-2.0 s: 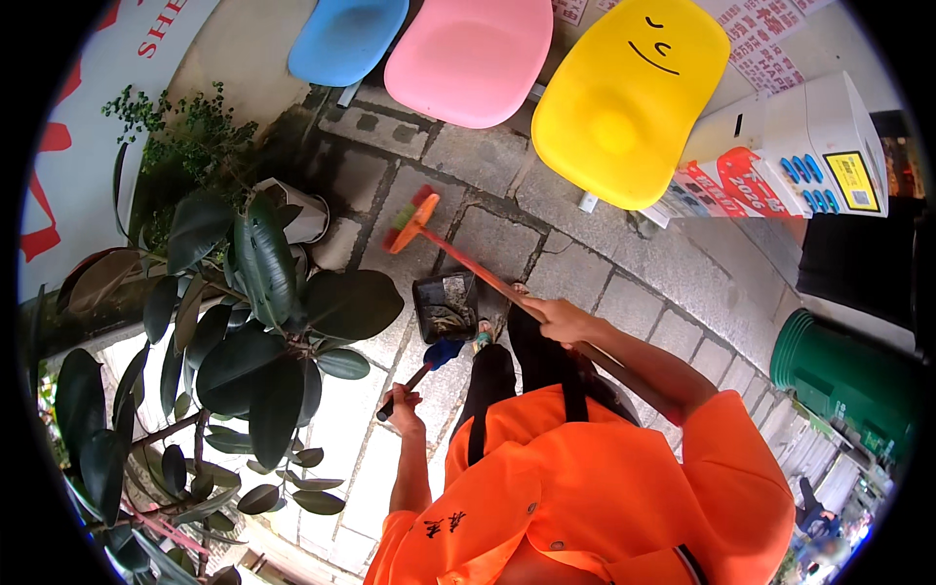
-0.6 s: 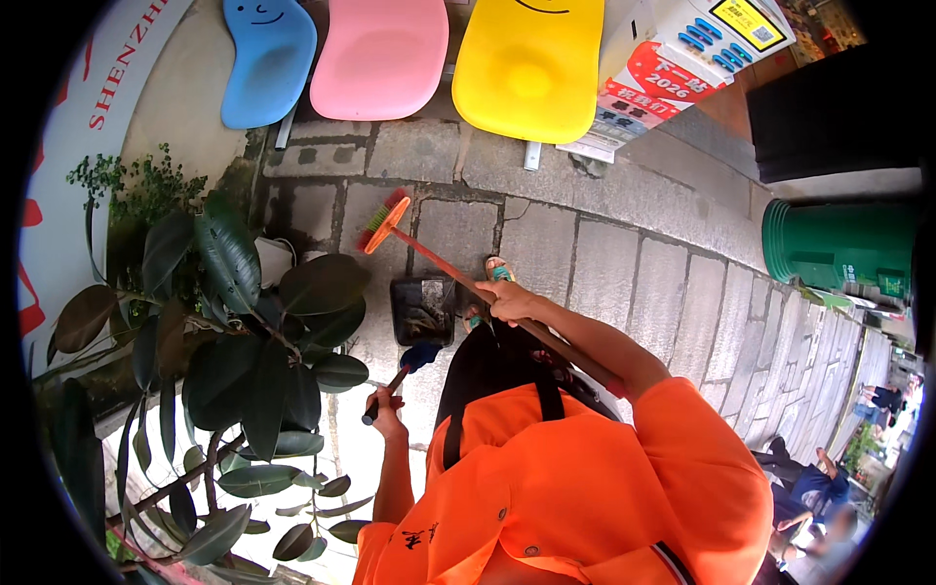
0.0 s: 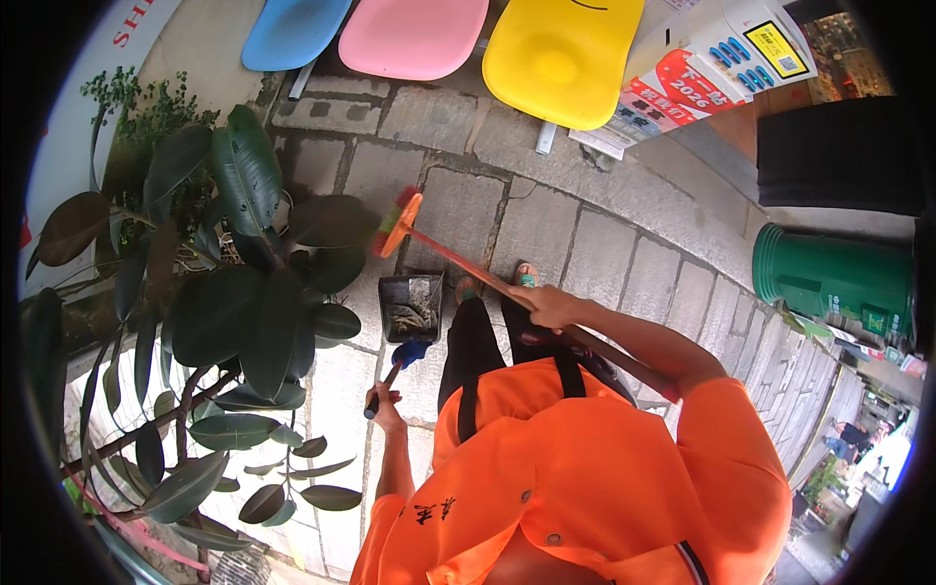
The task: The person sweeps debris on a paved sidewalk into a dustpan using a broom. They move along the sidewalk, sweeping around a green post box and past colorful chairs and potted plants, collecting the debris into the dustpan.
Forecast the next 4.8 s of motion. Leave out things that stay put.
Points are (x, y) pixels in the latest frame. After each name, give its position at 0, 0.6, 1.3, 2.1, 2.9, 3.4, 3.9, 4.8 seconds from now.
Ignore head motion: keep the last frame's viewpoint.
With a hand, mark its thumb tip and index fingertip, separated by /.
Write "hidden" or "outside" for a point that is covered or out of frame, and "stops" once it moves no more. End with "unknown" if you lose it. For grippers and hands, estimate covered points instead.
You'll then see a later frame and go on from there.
orange long-handled broom: (483, 275) (581, 270) (562, 305) (577, 306) (553, 305) (526, 306) (507, 240) (568, 334)
black dustpan with blue-jointed handle: (411, 314) (436, 324) (472, 253) (469, 250) (449, 267) (431, 301) (407, 342) (407, 402)
left hand: (379, 383)/(384, 387) (399, 388)/(402, 392) (454, 271)/(449, 277) (440, 261)/(437, 271) (418, 290)/(420, 297) (403, 340)/(407, 345) (381, 395)/(388, 399) (383, 456)/(391, 457)
right hand: (538, 317)/(513, 290) (636, 314)/(617, 287) (613, 366)/(615, 372) (618, 377)/(624, 383) (624, 375)/(626, 376) (583, 351)/(588, 353) (548, 277)/(554, 277) (588, 363)/(593, 365)

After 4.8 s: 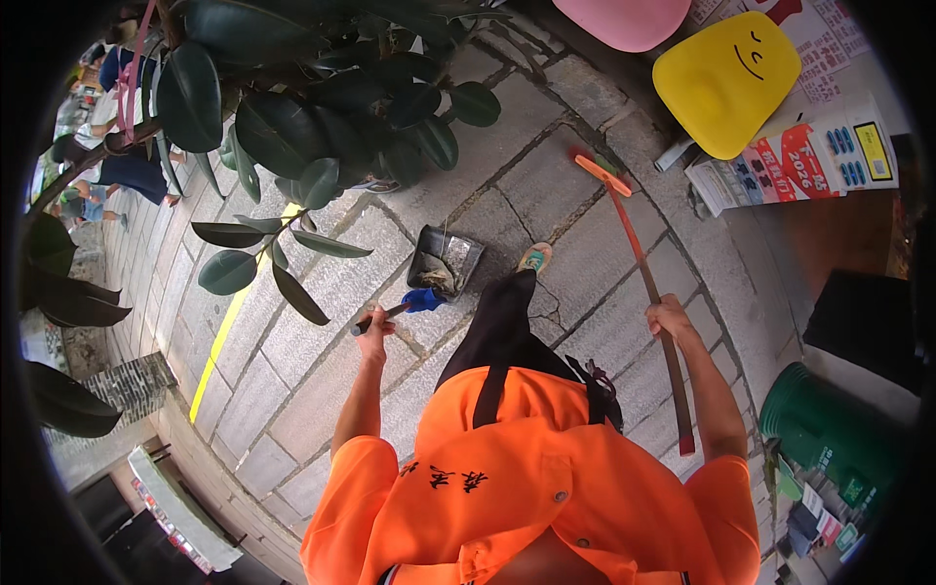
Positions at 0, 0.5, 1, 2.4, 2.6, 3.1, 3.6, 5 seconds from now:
orange long-handled broom: (645, 272) (515, 315) (481, 260) (343, 337) (333, 316) (253, 309) (330, 321) (231, 251)
black dustpan with blue-jointed handle: (442, 268) (392, 333) (309, 402) (231, 262) (238, 246) (252, 231) (250, 233) (224, 242)
left hand: (377, 308)/(383, 316) (338, 367)/(345, 373) (294, 422)/(302, 425) (219, 275)/(221, 282) (231, 252)/(231, 257) (247, 231)/(245, 234) (238, 237)/(235, 241) (211, 254)/(210, 260)
right hand: (648, 312)/(653, 316) (562, 376)/(575, 379) (478, 280)/(481, 279) (341, 355)/(340, 358) (329, 330)/(328, 331) (231, 397)/(233, 401) (319, 337)/(319, 341) (223, 308)/(228, 307)

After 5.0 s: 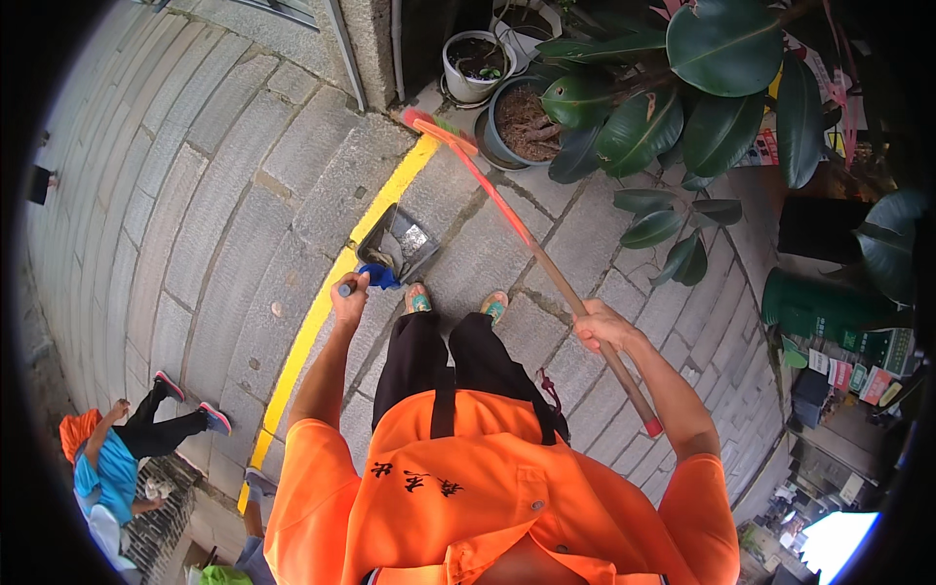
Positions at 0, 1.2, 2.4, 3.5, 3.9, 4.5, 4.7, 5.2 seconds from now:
orange long-handled broom: (535, 249) (452, 307) (456, 137) (486, 150) (499, 143) (486, 132) (500, 107) (490, 108)
black dustpan with blue-jointed handle: (396, 249) (350, 311) (281, 309) (332, 193) (350, 177) (341, 162) (332, 158) (309, 159)
left hand: (366, 274)/(365, 286) (327, 348)/(332, 354) (258, 376)/(267, 380) (273, 258)/(278, 266) (291, 236)/(296, 247) (288, 211)/(291, 221) (289, 205)/(292, 214) (276, 200)/(279, 207)
right hand: (578, 328)/(577, 324) (539, 325)/(542, 322) (506, 182)/(513, 173) (564, 225)/(566, 222) (572, 213)/(576, 210) (569, 201)/(573, 199) (569, 161)/(577, 160) (569, 166)/(576, 162)

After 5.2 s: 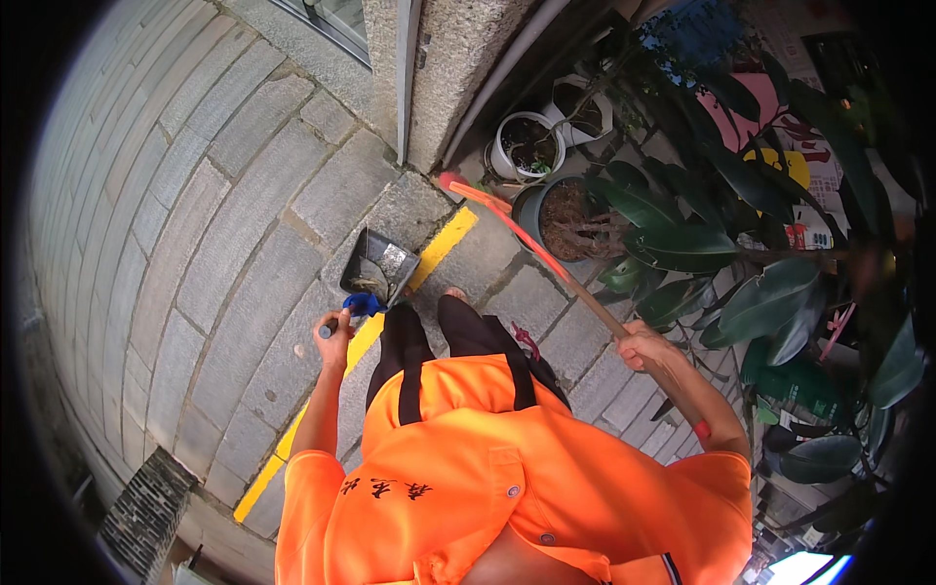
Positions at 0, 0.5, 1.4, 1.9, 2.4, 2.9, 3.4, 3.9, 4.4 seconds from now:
orange long-handled broom: (565, 275) (545, 292) (550, 275) (599, 366) (656, 459) hidden hidden hidden hidden
black dustpan with blue-jointed handle: (379, 272) (404, 261) (376, 251) (369, 247) (371, 227) stops
left hand: (346, 312)/(347, 318) (359, 302)/(361, 309) (332, 290)/(337, 297) (325, 280)/(329, 288) (330, 257)/(334, 263) (329, 247)/(332, 255) (330, 254)/(332, 261) (326, 259)/(330, 267) (326, 252)/(329, 259)
right hand: (618, 348)/(624, 345) (594, 360)/(597, 354) (605, 342)/(615, 343) (606, 389)/(619, 390) (600, 394)/(608, 400) (598, 387)/(604, 394) (596, 371)/(600, 378) stops

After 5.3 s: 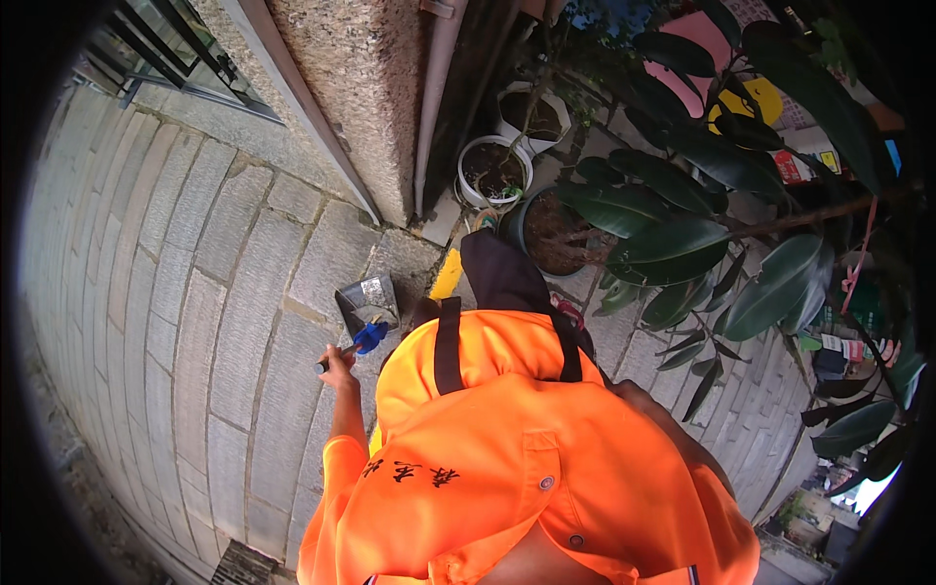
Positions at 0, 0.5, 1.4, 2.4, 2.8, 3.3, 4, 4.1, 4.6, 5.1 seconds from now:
orange long-handled broom: hidden hidden hidden (558, 343) (546, 325) (544, 322) (549, 332) (543, 336) (467, 327) (407, 409)
black dustpan with blue-jointed handle: (369, 309) (362, 307) (368, 313) (432, 283) (456, 264) (453, 258) (408, 306) (397, 330) (349, 433) (328, 454)
left hand: (330, 345)/(335, 350) (329, 351)/(335, 355) (332, 352)/(336, 356) (400, 313)/(397, 322) (442, 267)/(435, 271) (436, 262)/(429, 268) (375, 371)/(376, 377) (365, 399)/(368, 403) (343, 501)/(349, 503) (332, 495)/(337, 497)
right hand: (605, 390)/(608, 397) (607, 386)/(610, 391) (602, 387)/(605, 394) (629, 454)/(640, 453) (582, 404)/(588, 404) (579, 410)/(584, 407) (627, 414)/(630, 409) (625, 405)/(626, 401) (513, 350)/(518, 347) (466, 429)/(476, 426)

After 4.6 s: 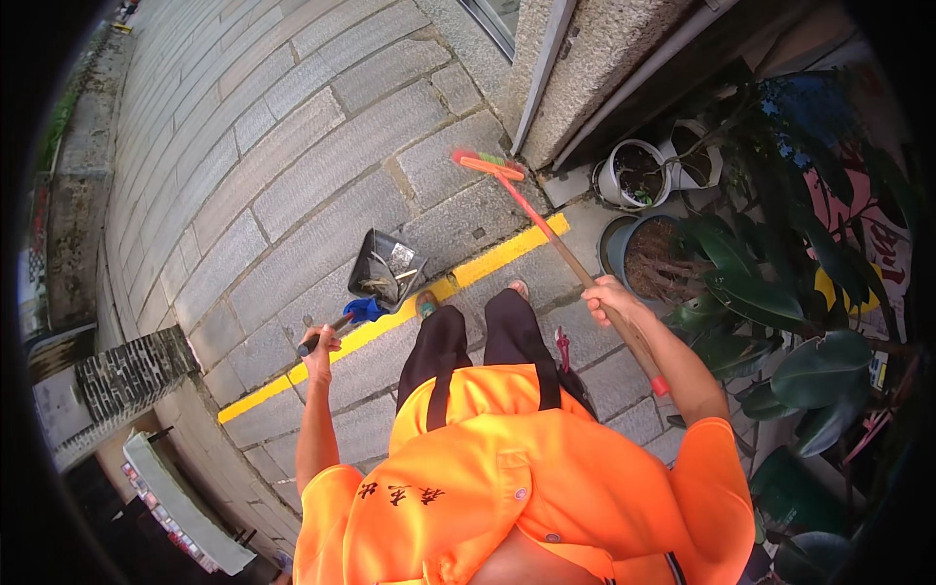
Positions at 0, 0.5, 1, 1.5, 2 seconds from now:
orange long-handled broom: (563, 250) (462, 280) (434, 297) (459, 264) (411, 316)
black dustpan with blue-jointed handle: (385, 273) (342, 286) (349, 260) (351, 259) (358, 260)
left hand: (326, 327)/(329, 334) (314, 325)/(315, 330) (345, 281)/(342, 284) (343, 280)/(340, 283) (358, 275)/(354, 280)
right hand: (585, 296)/(591, 297) (502, 330)/(515, 333) (444, 353)/(447, 350) (483, 340)/(488, 336) (449, 400)/(456, 396)

